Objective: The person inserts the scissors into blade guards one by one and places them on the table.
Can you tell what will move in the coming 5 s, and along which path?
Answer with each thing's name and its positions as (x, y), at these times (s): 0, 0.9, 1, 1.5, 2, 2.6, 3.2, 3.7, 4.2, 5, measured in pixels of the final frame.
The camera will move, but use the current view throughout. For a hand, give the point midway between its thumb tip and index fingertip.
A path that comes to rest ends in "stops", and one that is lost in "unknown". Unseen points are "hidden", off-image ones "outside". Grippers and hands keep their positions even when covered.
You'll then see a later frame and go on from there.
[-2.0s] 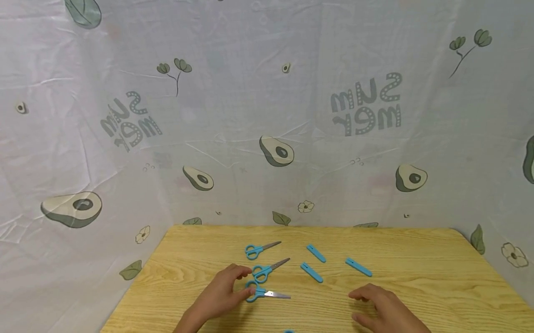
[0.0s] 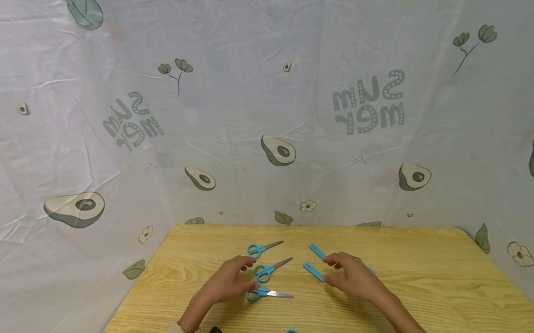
blue-handled scissors: (267, 293) (267, 293) (267, 293) (267, 293) (270, 296) (271, 300) (268, 300) (264, 292) (265, 286) (266, 283)
blue blade guard: (315, 272) (315, 272) (315, 272) (314, 270) (314, 271) (315, 276) (318, 275) (325, 280) (340, 289) (355, 294)
left hand: (263, 274) (266, 278) (266, 278) (264, 288) (269, 298) (269, 302) (267, 303) (265, 295) (269, 287) (269, 282)
right hand: (327, 271) (319, 270) (319, 270) (314, 273) (313, 275) (315, 278) (318, 277) (324, 282) (340, 290) (353, 295)

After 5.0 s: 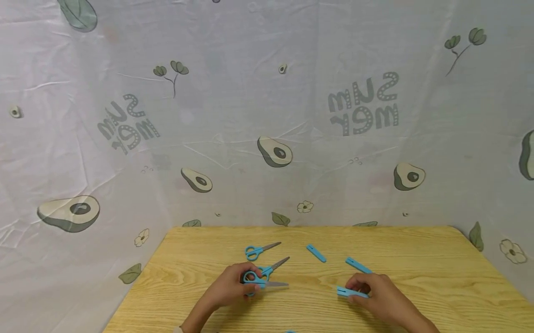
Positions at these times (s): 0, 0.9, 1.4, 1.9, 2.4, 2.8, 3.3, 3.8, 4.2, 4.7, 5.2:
blue-handled scissors: (264, 284) (266, 279) (268, 270) (272, 266) (272, 265) (275, 263) (282, 261) (283, 260) (283, 261) (288, 260) (291, 261)
blue blade guard: (352, 293) (354, 294) (352, 288) (353, 282) (343, 275) (340, 274) (340, 273) (337, 271) (331, 269) stops
left hand: (267, 283) (269, 277) (271, 269) (275, 266) (274, 264) (277, 262) (285, 261) (285, 259) (284, 259) (289, 259) (292, 259)
right hand: (351, 295) (352, 293) (350, 289) (352, 284) (342, 277) (339, 275) (339, 275) (335, 273) (330, 270) stops

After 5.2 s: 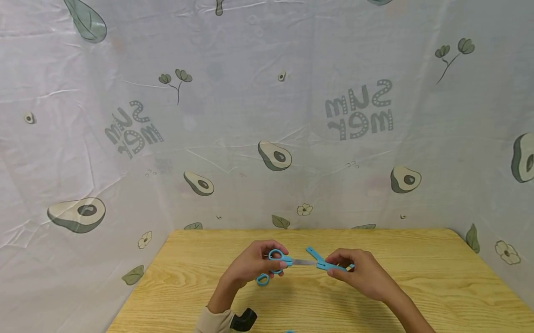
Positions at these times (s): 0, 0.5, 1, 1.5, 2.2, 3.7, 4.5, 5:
right hand: (330, 268) (324, 269) (323, 269) (324, 270) (319, 270) stops

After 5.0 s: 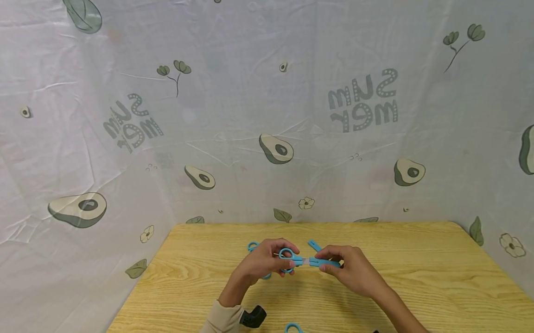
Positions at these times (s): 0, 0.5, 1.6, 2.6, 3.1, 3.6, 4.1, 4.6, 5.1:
blue-handled scissors: (300, 261) (301, 261) (302, 263) (304, 264) (304, 265) (304, 268) (305, 269) (304, 270) (304, 274)
blue blade guard: (325, 264) (324, 264) (324, 265) (325, 266) (325, 266) (322, 270) (322, 270) (322, 270) (323, 276)
left hand: (301, 258) (302, 260) (304, 262) (306, 264) (307, 266) (307, 270) (308, 270) (308, 270) (309, 276)
right hand: (321, 263) (321, 264) (319, 266) (319, 266) (319, 268) (316, 272) (315, 273) stops

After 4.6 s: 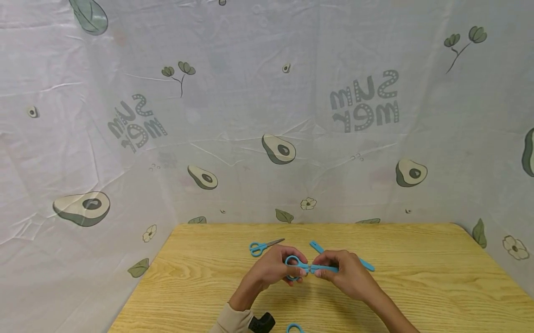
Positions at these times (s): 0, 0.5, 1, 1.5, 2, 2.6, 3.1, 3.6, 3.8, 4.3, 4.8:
blue-handled scissors: (307, 268) (307, 273) (309, 278) (310, 283) (308, 293) (308, 300) (307, 307) (307, 309) stops
blue blade guard: (325, 268) (325, 274) (328, 280) (330, 284) (329, 294) (327, 302) (326, 310) (326, 313) (326, 318) stops
left hand: (311, 269) (311, 274) (310, 277) (310, 281) (307, 291) (305, 296) (303, 300) (302, 299) (302, 299) (300, 298) (283, 292)
right hand: (317, 272) (318, 275) (322, 280) (327, 285) (329, 295) (332, 304) (333, 311) (335, 314) (340, 316) (340, 317) (339, 308)

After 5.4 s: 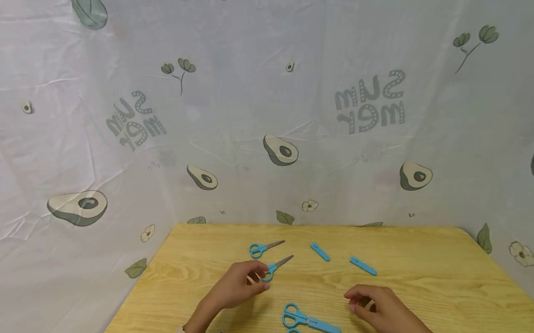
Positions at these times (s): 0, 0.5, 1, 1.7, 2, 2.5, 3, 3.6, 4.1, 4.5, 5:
left hand: (275, 279) (273, 269) (273, 262) (275, 262) (274, 260) (274, 254) (276, 254) (281, 260) (280, 264) (280, 277) (276, 279)
right hand: (351, 302) (359, 283) (357, 275) (357, 273) (353, 267) (341, 258) (331, 254) (324, 253) stops

